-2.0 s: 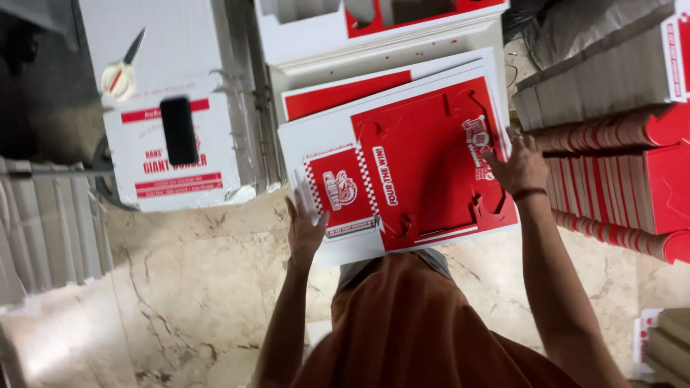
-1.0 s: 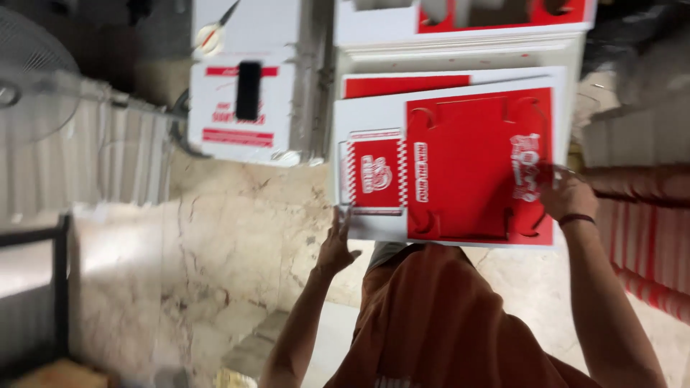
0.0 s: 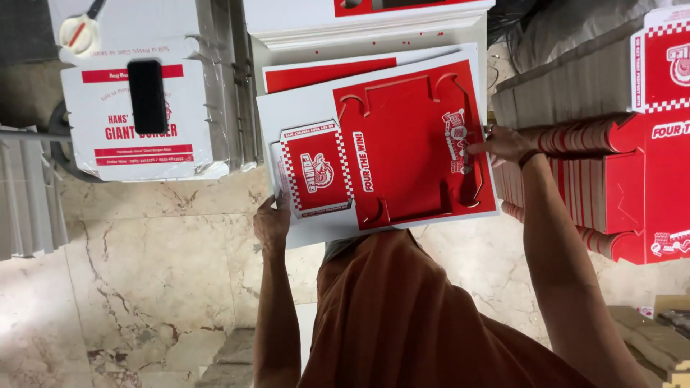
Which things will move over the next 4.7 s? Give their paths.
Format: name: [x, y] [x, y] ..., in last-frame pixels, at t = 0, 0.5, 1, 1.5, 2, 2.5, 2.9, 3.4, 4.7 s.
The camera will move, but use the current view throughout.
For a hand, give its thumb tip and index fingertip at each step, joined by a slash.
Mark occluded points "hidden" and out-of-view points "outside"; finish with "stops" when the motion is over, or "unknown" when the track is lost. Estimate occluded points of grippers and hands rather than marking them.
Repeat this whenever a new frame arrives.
red and white die-cut box blanks: [383, 156] [382, 153] [391, 149] [391, 149] [391, 149] [391, 149] [391, 149] [391, 149] [364, 177]
red and white cardboard offcut frames: [377, 151] [385, 148] [376, 142] [375, 126] outside outside outside outside outside
left hand: [285, 194]/[278, 197] [261, 177]/[261, 178] [188, 137]/[187, 128] [205, 100]/[203, 88] outside outside [282, 38]/outside [301, 37]/outside [268, 167]/[263, 159]
right hand: [460, 147]/[485, 134] [482, 122]/[496, 123] [526, 72]/[526, 66] [512, 45]/[541, 69] outside outside [462, 24]/[470, 10] [458, 27]/outside [435, 156]/[444, 149]

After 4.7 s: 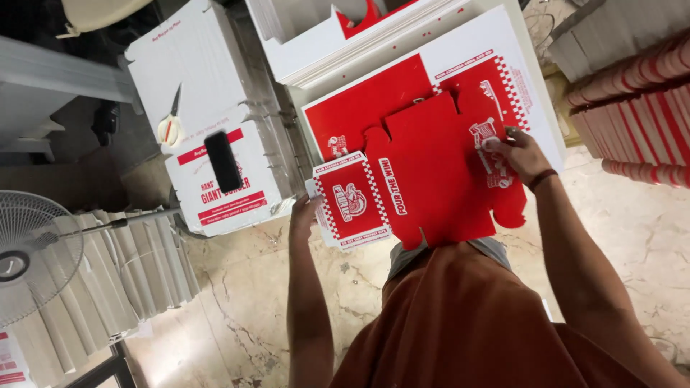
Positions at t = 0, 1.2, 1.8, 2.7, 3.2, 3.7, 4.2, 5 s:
red and white die-cut box blanks: [418, 181] [431, 131] outside outside stops
red and white printed cardboard sheets: [399, 97] [399, 97] [399, 97] [399, 97] [425, 130] [413, 129] [407, 129] [415, 128]
left hand: [325, 197]/[320, 191] [331, 153]/[320, 132] outside outside [357, 203]/[334, 198] [344, 205]/[332, 195] [347, 208]/[332, 200] [349, 207]/[334, 198]
right hand: [486, 140]/[497, 128] [563, 135]/[574, 120] outside outside [544, 140]/[551, 145] [532, 144]/[546, 140] [533, 144]/[548, 139] [517, 135]/[523, 130]

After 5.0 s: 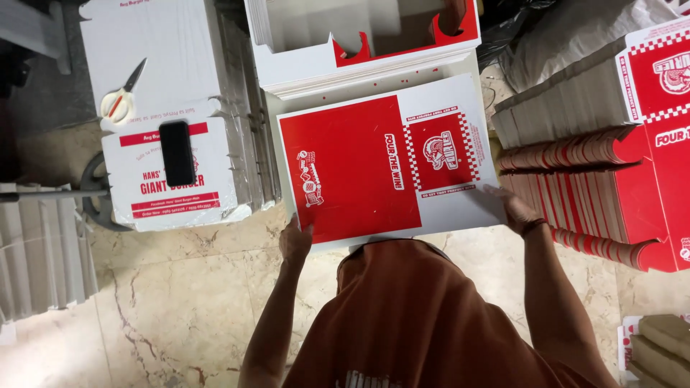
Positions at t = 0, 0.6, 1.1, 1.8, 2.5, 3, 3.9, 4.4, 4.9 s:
red and white printed cardboard sheets: [388, 162] [385, 178] [380, 193] [390, 196] [390, 195] [387, 191] [393, 178] [393, 177] [402, 174]
left hand: [313, 225]/[297, 213] [303, 236]/[293, 221] [430, 212]/[410, 181] [421, 214]/[432, 172] [421, 210]/[431, 165] [411, 211]/[432, 181] [411, 233]/[431, 190] [415, 229]/[433, 186] [409, 211]/[420, 189]
right hand: [476, 188]/[478, 184] [464, 242]/[463, 221] [470, 231]/[471, 239] [472, 140]/[472, 143] [477, 130]/[474, 134] [458, 237]/[445, 236] [432, 229]/[421, 230] [429, 229]/[428, 234] [434, 215]/[433, 225]

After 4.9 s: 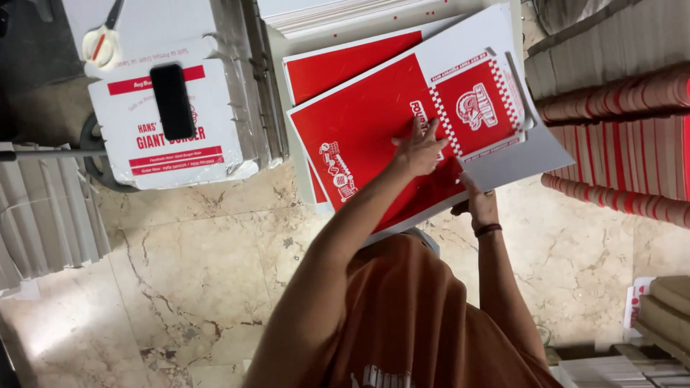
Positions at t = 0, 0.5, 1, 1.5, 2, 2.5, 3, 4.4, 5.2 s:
red and white printed cardboard sheets: [423, 127] [419, 114] [426, 124] [434, 124] [431, 128] [438, 128] [441, 141] [388, 154] [402, 145]
left hand: [433, 167]/[447, 142] [424, 190]/[432, 157] [384, 194]/[396, 168] [380, 216]/[398, 171] [370, 201]/[397, 167] [363, 179]/[386, 146] [355, 147]/[337, 122] [345, 221]/[343, 212] [341, 195]/[341, 206]
right hand: [463, 171]/[459, 182] [432, 168]/[442, 184] [456, 182]/[453, 193] [391, 218]/[388, 209] [372, 219]/[395, 223] [380, 234]/[379, 214] [425, 236]/[435, 212] [457, 112]/[468, 93] [477, 116]/[488, 97]

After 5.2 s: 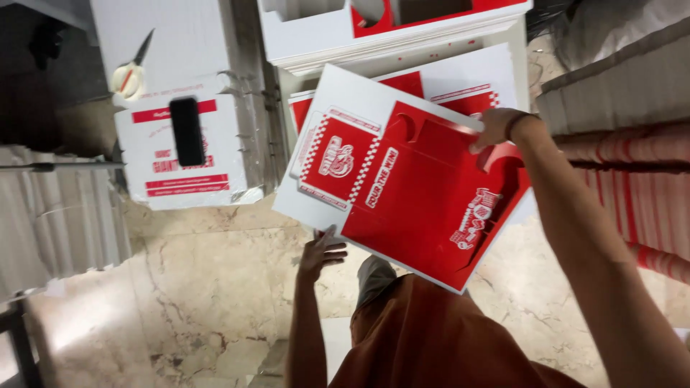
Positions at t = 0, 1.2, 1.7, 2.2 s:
red and white printed cardboard sheets: [401, 178] [390, 154] [385, 155] [385, 155]
right hand: [470, 156]/[484, 137] [463, 112]/[477, 62] [490, 201]/[517, 182] [492, 204]/[516, 193]

